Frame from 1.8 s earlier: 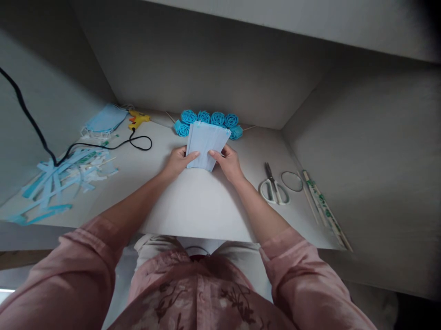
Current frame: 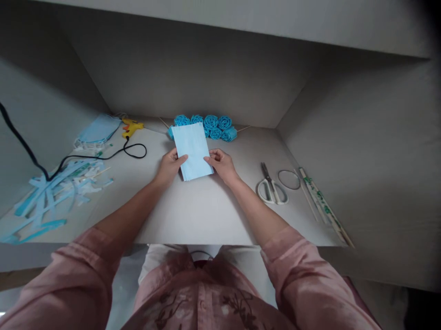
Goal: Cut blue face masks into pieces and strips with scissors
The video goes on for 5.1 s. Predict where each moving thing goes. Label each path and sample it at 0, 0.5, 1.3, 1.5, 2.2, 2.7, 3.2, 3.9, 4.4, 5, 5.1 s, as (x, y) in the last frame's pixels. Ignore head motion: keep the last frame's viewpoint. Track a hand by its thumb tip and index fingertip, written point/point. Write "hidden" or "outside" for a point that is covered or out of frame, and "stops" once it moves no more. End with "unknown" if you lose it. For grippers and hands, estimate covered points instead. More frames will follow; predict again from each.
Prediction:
stack of blue face masks: (192, 151) (192, 151) (189, 158) (190, 164) (189, 174) (181, 184) stops
blue face mask: hidden hidden hidden hidden hidden (189, 164) (191, 163) (187, 153) (189, 151) (199, 165) (200, 166)
white-handled scissors: (269, 185) (269, 185) (269, 185) (269, 185) (269, 185) (269, 185) (269, 185) (269, 187) (263, 169) (221, 156) (222, 157)
left hand: (190, 156)/(188, 149) (190, 155)/(186, 146) (183, 154)/(184, 148) (186, 157)/(187, 149) (186, 160)/(188, 143) (187, 153)/(184, 137) (195, 161)/(193, 148) (194, 160)/(192, 157) (195, 157)/(192, 160) (206, 169)/(203, 168) (207, 170)/(204, 169)
right hand: (205, 158)/(208, 155) (206, 159)/(207, 152) (201, 169)/(199, 160) (203, 156)/(205, 160) (204, 165)/(205, 154) (204, 159)/(203, 142) (210, 150)/(210, 137) (268, 184)/(271, 182) (268, 167)/(252, 164) (209, 161)/(214, 151) (209, 162)/(213, 152)

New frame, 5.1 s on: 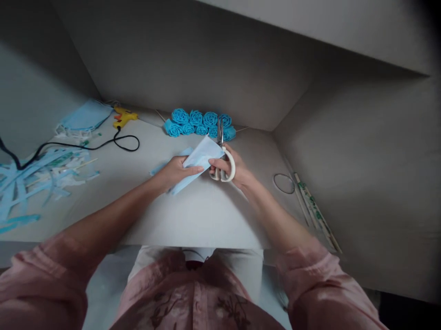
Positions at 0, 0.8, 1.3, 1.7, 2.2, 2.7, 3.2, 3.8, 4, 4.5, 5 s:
blue face mask: (196, 163) (189, 156) (190, 157) (190, 156) (191, 156) (184, 151) (196, 166) (203, 186) (203, 185) (204, 186) (206, 188)
white-handled scissors: (221, 156) (218, 169) (217, 168) (218, 169) (220, 169) (231, 168) (240, 167) stops
left hand: (204, 169)/(200, 167) (197, 160)/(193, 161) (199, 162)/(194, 163) (199, 162)/(194, 163) (198, 164)/(193, 166) (194, 155)/(188, 157) (205, 168)/(201, 161) (199, 160)/(200, 155) (201, 163)/(199, 164) (203, 168)/(199, 170) (202, 169)/(198, 171)
right hand: (206, 160)/(211, 150) (210, 176)/(208, 169) (211, 174)/(206, 170) (213, 174)/(206, 171) (217, 174)/(207, 172) unknown

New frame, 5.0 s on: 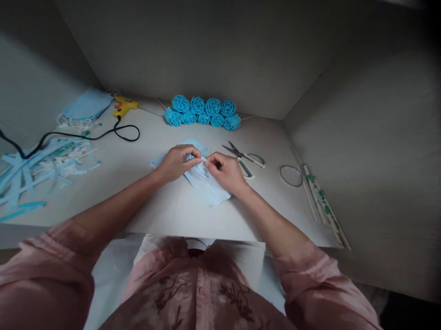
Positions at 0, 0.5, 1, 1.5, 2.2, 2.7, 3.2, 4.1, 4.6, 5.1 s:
blue face mask: (206, 180) (206, 179) (205, 178) (205, 178) (205, 182) (205, 183) (204, 182) (204, 184) (206, 190) (205, 183)
left hand: (203, 159)/(199, 162) (202, 157)/(198, 159) (203, 159)/(199, 161) (201, 157)/(199, 155) (200, 158)/(200, 159) (201, 159)/(198, 160) (199, 157)/(199, 159) (197, 161)/(198, 164) (193, 166)/(188, 174) (204, 159)/(202, 160)
right hand: (205, 163)/(207, 167) (205, 162)/(207, 165) (205, 162)/(207, 166) (207, 160)/(209, 164) (205, 162)/(209, 168) (204, 162)/(209, 167) (206, 162)/(210, 168) (205, 167)/(207, 171) (204, 174)/(205, 179) (206, 162)/(210, 168)

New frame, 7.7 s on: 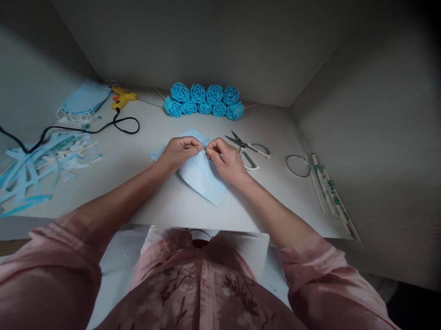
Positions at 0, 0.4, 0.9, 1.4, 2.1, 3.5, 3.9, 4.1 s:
blue face mask: (203, 174) (205, 172) (205, 171) (203, 168) (222, 145) (233, 161) (229, 178) (225, 179)
white-handled scissors: (247, 148) (247, 148) (247, 148) (247, 148) (247, 148) hidden (263, 147) (266, 145)
thin white nose wire strip: hidden hidden hidden (194, 141) (142, 101) hidden hidden hidden
left hand: (201, 149)/(201, 151) (201, 144)/(200, 147) (205, 148)/(203, 150) (191, 134)/(190, 137) (145, 94)/(145, 98) (227, 156)/(227, 129) (226, 203)/(233, 190) (223, 215)/(229, 194)
right hand: (209, 150)/(209, 154) (205, 151)/(208, 159) (207, 151)/(210, 158) (206, 151)/(209, 159) (232, 129)/(230, 137) (254, 160)/(256, 148) (262, 153)/(269, 145) (245, 159)/(248, 155)

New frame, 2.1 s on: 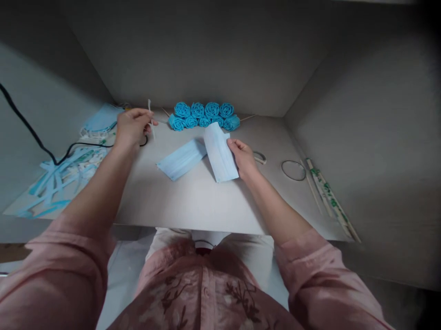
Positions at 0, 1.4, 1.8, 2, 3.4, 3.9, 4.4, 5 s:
blue face mask: (220, 153) (231, 169) (227, 184) (224, 186) (215, 181) stops
left hand: (154, 113)/(153, 116) (223, 162)/(223, 139) (224, 205)/(231, 194) (222, 217)/(227, 198) unknown
right hand: (227, 139)/(227, 146) (250, 166)/(252, 155) (258, 160)/(264, 152) (242, 166)/(245, 162) unknown

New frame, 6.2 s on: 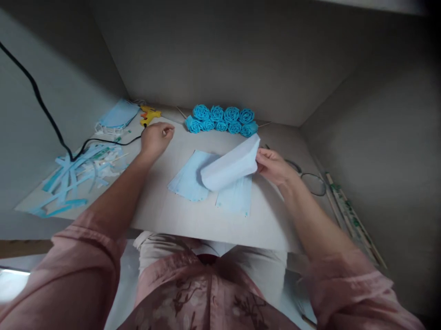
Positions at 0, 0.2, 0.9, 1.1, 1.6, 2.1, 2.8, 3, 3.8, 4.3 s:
blue face mask: (232, 164) (233, 169) (240, 186) (241, 185) (235, 180) (233, 170) (230, 169) (223, 160) (218, 149) (217, 150)
white-handled scissors: (289, 164) (289, 164) (289, 164) (289, 164) (289, 164) (289, 164) (289, 164) (282, 162) stops
left hand: (174, 131)/(175, 129) (174, 143)/(171, 142) (163, 142)/(155, 142) (156, 138)/(151, 136) (244, 147)/(256, 169) (239, 172)/(232, 166) (237, 177)/(230, 174) (234, 168)/(223, 168) (227, 157)/(219, 162) (226, 155)/(221, 160)

